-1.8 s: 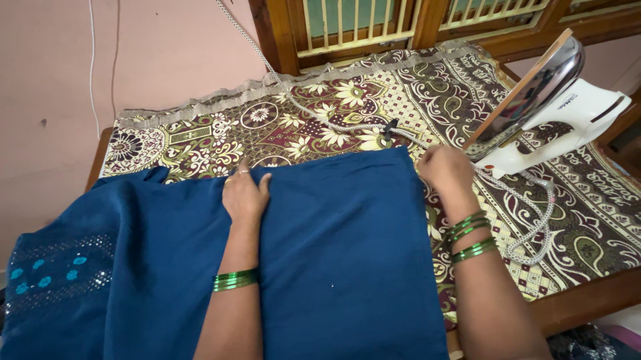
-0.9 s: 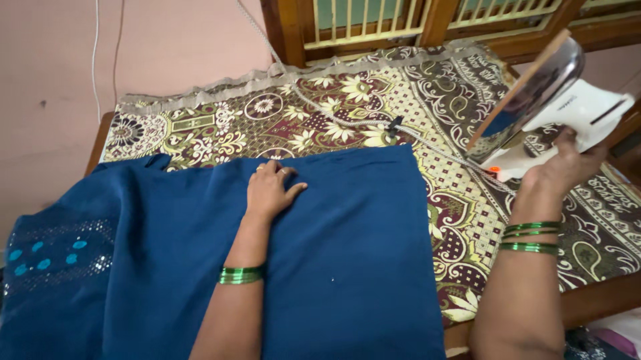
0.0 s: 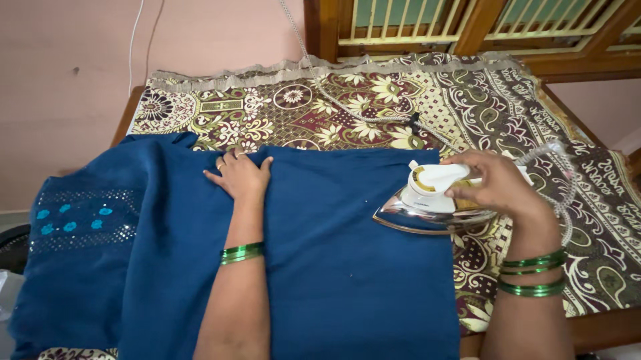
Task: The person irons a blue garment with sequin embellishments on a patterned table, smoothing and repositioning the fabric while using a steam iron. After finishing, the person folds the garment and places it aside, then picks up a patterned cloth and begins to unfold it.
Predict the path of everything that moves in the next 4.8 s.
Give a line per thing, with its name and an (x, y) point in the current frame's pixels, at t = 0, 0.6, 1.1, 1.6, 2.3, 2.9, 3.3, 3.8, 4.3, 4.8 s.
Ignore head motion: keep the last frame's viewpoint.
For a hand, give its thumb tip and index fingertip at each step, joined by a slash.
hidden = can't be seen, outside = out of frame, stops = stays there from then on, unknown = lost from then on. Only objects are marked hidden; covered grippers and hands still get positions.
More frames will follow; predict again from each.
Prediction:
white steam iron: (436, 200) (418, 187) (402, 169) (362, 163) (367, 161) (448, 170) (429, 197) (361, 172) (343, 171) (371, 224)
left hand: (268, 160)/(238, 147) (243, 142)/(235, 145) (272, 158)/(253, 142) (249, 147)/(243, 148) (265, 149)/(241, 145) (258, 154)/(247, 154) (255, 151)/(245, 152) (254, 143)/(246, 148) (253, 140)/(244, 148) (265, 147)/(250, 150)
right hand: (450, 193)/(445, 165) (402, 171)/(423, 146) (386, 146)/(405, 139) (340, 143)/(360, 139) (346, 138)/(367, 134) (436, 147)/(454, 136) (430, 191)/(433, 176) (337, 158)/(360, 149) (336, 167)/(346, 151) (377, 226)/(377, 211)

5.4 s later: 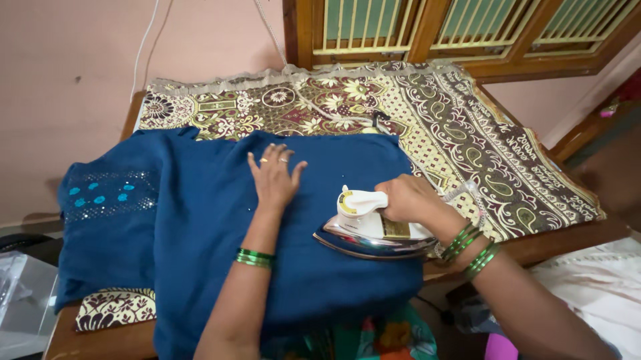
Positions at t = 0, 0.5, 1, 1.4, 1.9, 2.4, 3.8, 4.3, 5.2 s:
white steam iron: (373, 227) (391, 165) (398, 125) (403, 141) (409, 201) (411, 191) (405, 157) (413, 182) (401, 173)
blue sequined garment: (235, 230) (229, 213) stops
left hand: (304, 164)/(290, 153) (320, 185)/(298, 160) (318, 183)/(295, 157) (308, 178)/(280, 156) (284, 175)/(253, 158) (279, 173)/(245, 159) (273, 170)/(244, 158) stops
right hand: (377, 209)/(382, 204) (405, 148)/(402, 141) (404, 111)/(412, 96) (409, 134)/(415, 123) (420, 195)/(420, 184) (427, 177)/(424, 171) (420, 141)/(408, 131) (426, 153)/(416, 154) (410, 148)/(408, 150)

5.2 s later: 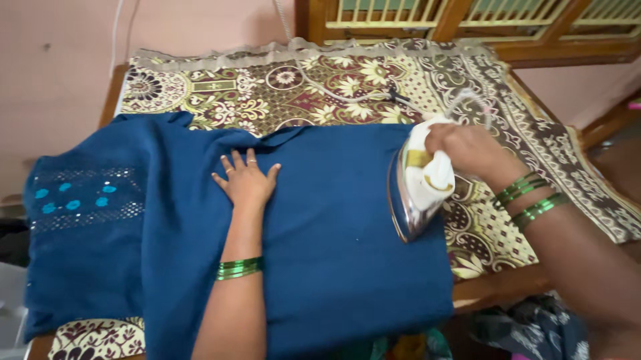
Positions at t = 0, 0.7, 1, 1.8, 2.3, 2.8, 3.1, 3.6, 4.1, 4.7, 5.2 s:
white steam iron: (423, 180) (360, 145) (319, 137) (349, 205) (414, 204) (346, 251) (306, 266) (407, 200) (448, 149) (435, 95) (463, 56)
blue sequined garment: (220, 228) (220, 228) (252, 229) (239, 219) stops
left hand: (278, 166)/(248, 149) (244, 155)/(218, 129) (216, 140)/(201, 132) (230, 152)/(212, 147) (282, 207)/(268, 196) (241, 192)/(230, 188) (210, 192)/(199, 186) (323, 194)/(306, 173) (386, 201)/(359, 166) (391, 201)/(360, 165) (398, 202)/(364, 164)
right hand: (436, 153)/(433, 154) (369, 124)/(362, 110) (327, 118)/(323, 110) (359, 185)/(350, 177) (439, 184)/(425, 171) (350, 224)/(341, 216) (308, 242)/(300, 229) (415, 177)/(407, 162) (445, 138)/(459, 124) (442, 87)/(450, 78) (470, 68)/(484, 54)

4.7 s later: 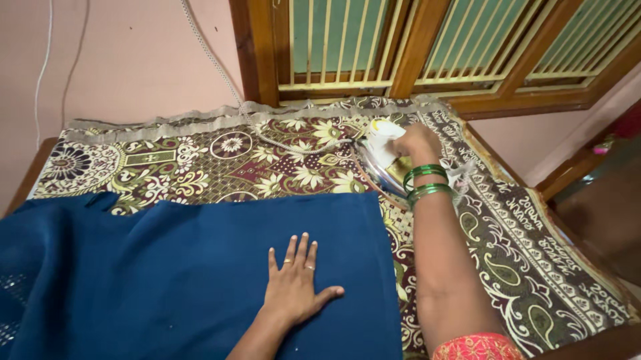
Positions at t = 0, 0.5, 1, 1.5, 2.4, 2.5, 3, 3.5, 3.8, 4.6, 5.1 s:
white steam iron: (391, 160) (413, 123) (422, 135) (425, 147) stops
blue sequined garment: (190, 280) (190, 280) (190, 280) (190, 280) (190, 280) (205, 292) (238, 278) (303, 286) (295, 288) (287, 288) (364, 322)
left hand: (342, 288)/(310, 243) (348, 291)/(313, 242) (348, 289)/(314, 241) (342, 279)/(314, 239) (346, 318)/(322, 283) (356, 340)/(331, 300) outside/(312, 322) (185, 350)/(153, 320) outside (96, 315)/(77, 302) outside
right hand: (398, 151)/(406, 141) (423, 134)/(435, 120) (419, 161)/(433, 150) (427, 181)/(438, 171) (383, 336)/(413, 321) (386, 334)/(406, 315) (467, 309)/(481, 299) (569, 312)/(590, 308) (448, 295)/(462, 281) outside/(335, 351) outside

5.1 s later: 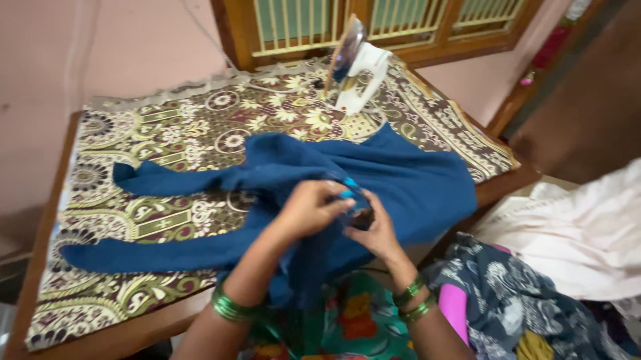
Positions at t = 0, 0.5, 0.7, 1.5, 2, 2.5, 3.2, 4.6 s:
blue sequined garment: (330, 195) (397, 210) (474, 234) (539, 225) outside outside outside outside
grey-blue cloth with white pattern: (506, 295) (506, 295) (506, 295) (506, 295) (506, 295) (506, 295) (506, 295) (544, 297)
left hand: (350, 205)/(349, 197) (477, 286)/(494, 235) (469, 285)/(490, 224) outside outside (512, 219)/(520, 187) (508, 213)/(524, 182) (489, 347)/(515, 317)
right hand: (345, 231)/(355, 189) (544, 240)/(526, 231) outside (612, 290)/outside (597, 250)/(629, 250) outside (573, 273)/(594, 266) (566, 342)/(572, 346)

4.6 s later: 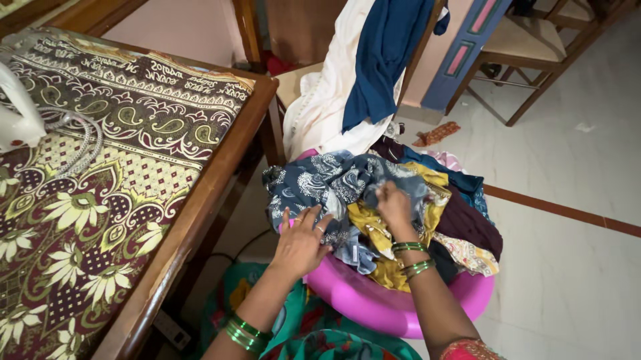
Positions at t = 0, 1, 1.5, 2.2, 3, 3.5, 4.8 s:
grey-blue cloth with white pattern: (325, 190) (289, 193) (324, 192) (273, 216) (179, 241) (23, 226) outside
left hand: (329, 251)/(329, 214) (221, 189)/(224, 164) (260, 208)/(258, 190) (248, 194)/(253, 166) (7, 232)/(74, 168) outside outside
right hand: (379, 191)/(384, 191) (370, 204)/(370, 188) (392, 158)/(375, 149) (305, 232)/(300, 183) (271, 215)/(262, 216) (279, 48)/(266, 49) (124, 194)/(128, 155)

